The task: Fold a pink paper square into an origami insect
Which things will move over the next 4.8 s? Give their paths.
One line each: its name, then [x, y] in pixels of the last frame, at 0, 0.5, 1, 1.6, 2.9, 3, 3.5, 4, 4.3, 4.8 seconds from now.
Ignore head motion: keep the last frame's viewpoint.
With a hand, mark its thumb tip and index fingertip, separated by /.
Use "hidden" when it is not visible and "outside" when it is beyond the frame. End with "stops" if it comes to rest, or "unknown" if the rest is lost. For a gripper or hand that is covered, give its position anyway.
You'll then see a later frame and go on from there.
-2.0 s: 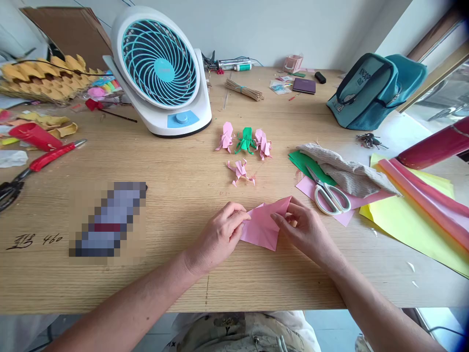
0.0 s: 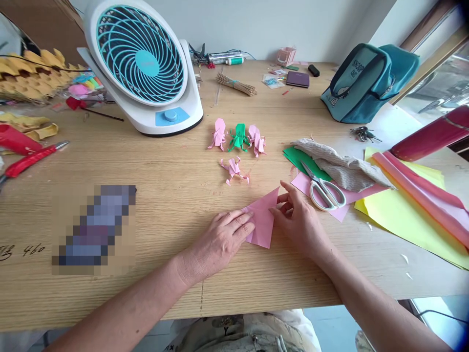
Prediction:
partly folded pink paper square: [262, 220] [262, 219] [258, 224] [258, 225] [246, 230] [247, 231] [244, 234] [244, 247] [240, 243] [245, 244]
left hand: [243, 236]/[255, 228] [243, 236]/[257, 223] [244, 236]/[260, 222] [242, 233]/[258, 219] [244, 221]/[246, 221] [244, 221]/[248, 221] [235, 213]/[236, 222] [238, 221]/[236, 226] [237, 214]/[244, 217] [234, 226]/[246, 215]
right hand: [272, 208]/[279, 183] [271, 203]/[272, 187] [269, 233]/[265, 238] [272, 226]/[263, 227] [269, 218]/[269, 213] [268, 220]/[265, 214] [267, 222]/[262, 225] [259, 246]/[246, 231] [257, 247]/[245, 237] [266, 234]/[249, 225]

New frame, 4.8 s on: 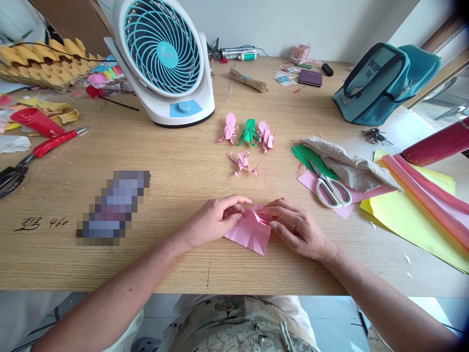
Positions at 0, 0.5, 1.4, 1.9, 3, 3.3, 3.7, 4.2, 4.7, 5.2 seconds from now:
partly folded pink paper square: [251, 231] [256, 228] [237, 228] [229, 232] [241, 238] [242, 239] [240, 239] [245, 236] [256, 238] [257, 240]
left hand: [241, 215]/[253, 205] [244, 216]/[250, 214] [246, 211]/[246, 205] [227, 212]/[227, 214] [239, 222]/[230, 218] [233, 220]/[225, 219] [217, 228]/[214, 223] [237, 228]/[249, 228] [247, 238]/[260, 231] [250, 258]/[259, 229]
right hand: [272, 223]/[256, 213] [270, 214]/[267, 212] [258, 233]/[238, 230] [259, 224]/[249, 228] [260, 238]/[255, 242] [260, 240]/[255, 242] [257, 239]/[252, 239] [261, 247]/[252, 239] [264, 248]/[263, 257] [276, 253]/[265, 237]

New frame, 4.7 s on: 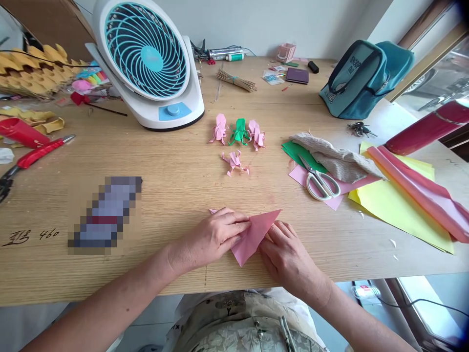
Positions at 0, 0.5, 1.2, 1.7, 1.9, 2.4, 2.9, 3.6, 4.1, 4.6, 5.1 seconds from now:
partly folded pink paper square: [251, 235] [252, 236] [251, 222] [253, 219] [255, 219] [255, 221] [255, 220] [254, 218] [256, 218] [256, 218] [252, 222]
left hand: [241, 235]/[255, 228] [246, 254]/[253, 226] [266, 269]/[254, 214] [267, 266]/[256, 212] [266, 262]/[255, 212] [266, 260]/[257, 210] unknown
right hand: [259, 244]/[258, 252] [271, 248]/[259, 232] [268, 227]/[268, 201] [267, 208]/[271, 203] [271, 206]/[273, 207] [271, 211]/[267, 217] [266, 218]/[261, 222] [273, 205]/[271, 202] [274, 204]/[272, 199] [272, 203]/[274, 204] [266, 219]/[262, 222]

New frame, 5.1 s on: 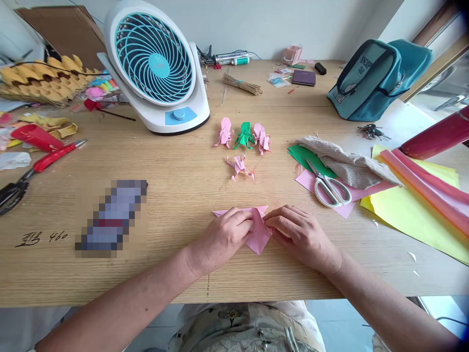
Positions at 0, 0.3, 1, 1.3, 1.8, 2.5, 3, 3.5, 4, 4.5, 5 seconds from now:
left hand: [257, 232]/[259, 230] [256, 231]/[259, 225] [253, 229]/[261, 216] [252, 228]/[258, 220] [249, 228]/[254, 223] [248, 227]/[254, 216] [251, 229]/[252, 216] [247, 222]/[252, 215] stops
right hand: [271, 226]/[267, 230] [268, 234]/[263, 236] [271, 237]/[264, 237] [271, 241]/[263, 241] [270, 243]/[263, 244] [272, 240]/[262, 241] [273, 216]/[270, 216] [269, 232]/[260, 231] [268, 238]/[261, 237] [271, 242]/[262, 240] [270, 233]/[262, 236]

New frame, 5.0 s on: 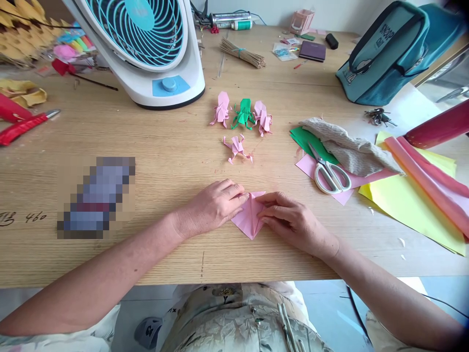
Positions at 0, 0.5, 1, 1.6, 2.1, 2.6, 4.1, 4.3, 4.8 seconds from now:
right hand: [267, 218]/[258, 221] [264, 211]/[249, 198] [264, 215]/[247, 199] [265, 216]/[248, 200] [264, 216]/[248, 201] [264, 218]/[248, 202] [259, 223]/[247, 204] [259, 223]/[247, 205] [261, 229]/[251, 225]

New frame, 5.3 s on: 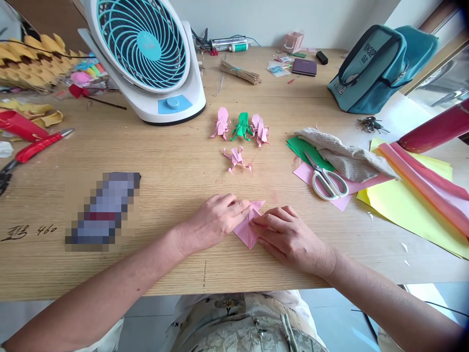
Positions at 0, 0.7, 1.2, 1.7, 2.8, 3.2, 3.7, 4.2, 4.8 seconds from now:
left hand: [240, 217]/[254, 209] [238, 220]/[254, 211] [237, 219]/[252, 210] [237, 218]/[252, 207] [235, 218]/[252, 209] [236, 218]/[253, 209] [237, 218]/[253, 209] [248, 226]/[248, 208] [251, 230]/[255, 191]
right hand: [261, 237]/[252, 232] [270, 217]/[257, 211] [266, 218]/[255, 212] [268, 219]/[253, 213] [267, 228]/[254, 220] [264, 240]/[253, 233] [271, 237]/[252, 230] [254, 214]/[257, 208] [258, 220]/[259, 210]

